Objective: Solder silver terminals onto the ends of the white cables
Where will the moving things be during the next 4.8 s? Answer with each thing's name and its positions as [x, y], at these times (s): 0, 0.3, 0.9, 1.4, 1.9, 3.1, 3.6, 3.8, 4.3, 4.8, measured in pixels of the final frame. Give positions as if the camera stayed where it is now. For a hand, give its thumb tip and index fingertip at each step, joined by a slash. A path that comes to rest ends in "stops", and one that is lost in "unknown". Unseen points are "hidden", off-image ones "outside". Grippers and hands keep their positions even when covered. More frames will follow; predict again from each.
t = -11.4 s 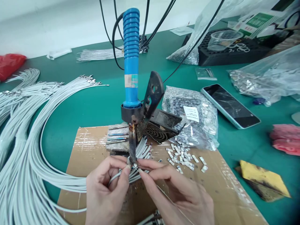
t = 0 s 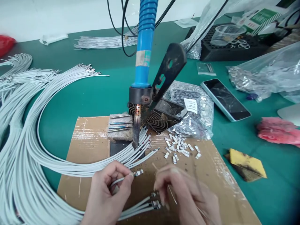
white cable: [118, 181] [116, 179] [116, 176] [116, 176] [116, 171] [117, 159] stops
thin solder wire: hidden [171, 192] [170, 191] [170, 190] [172, 203] [167, 176] stops
silver terminal: [138, 173] [136, 172] [135, 169] [135, 168] [135, 163] [137, 151] stops
left hand: [135, 174]/[131, 183] [133, 172]/[130, 180] [132, 171]/[130, 178] [135, 171]/[130, 177] [134, 163]/[129, 172] [129, 149]/[130, 154] stops

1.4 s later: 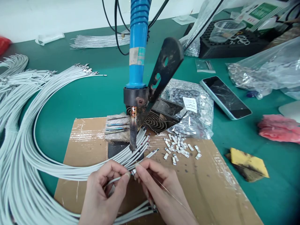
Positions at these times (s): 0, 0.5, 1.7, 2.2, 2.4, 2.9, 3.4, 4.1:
white cable: [114, 180] [113, 174] [114, 162] stops
thin solder wire: [170, 194] [171, 209] [166, 180] stops
silver terminal: [134, 171] [133, 166] [135, 153] stops
left hand: [133, 174]/[128, 181] [132, 166]/[127, 175] [127, 151]/[128, 156] stops
right hand: [134, 162]/[138, 183] [146, 165]/[138, 163] [141, 157]/[146, 170] stops

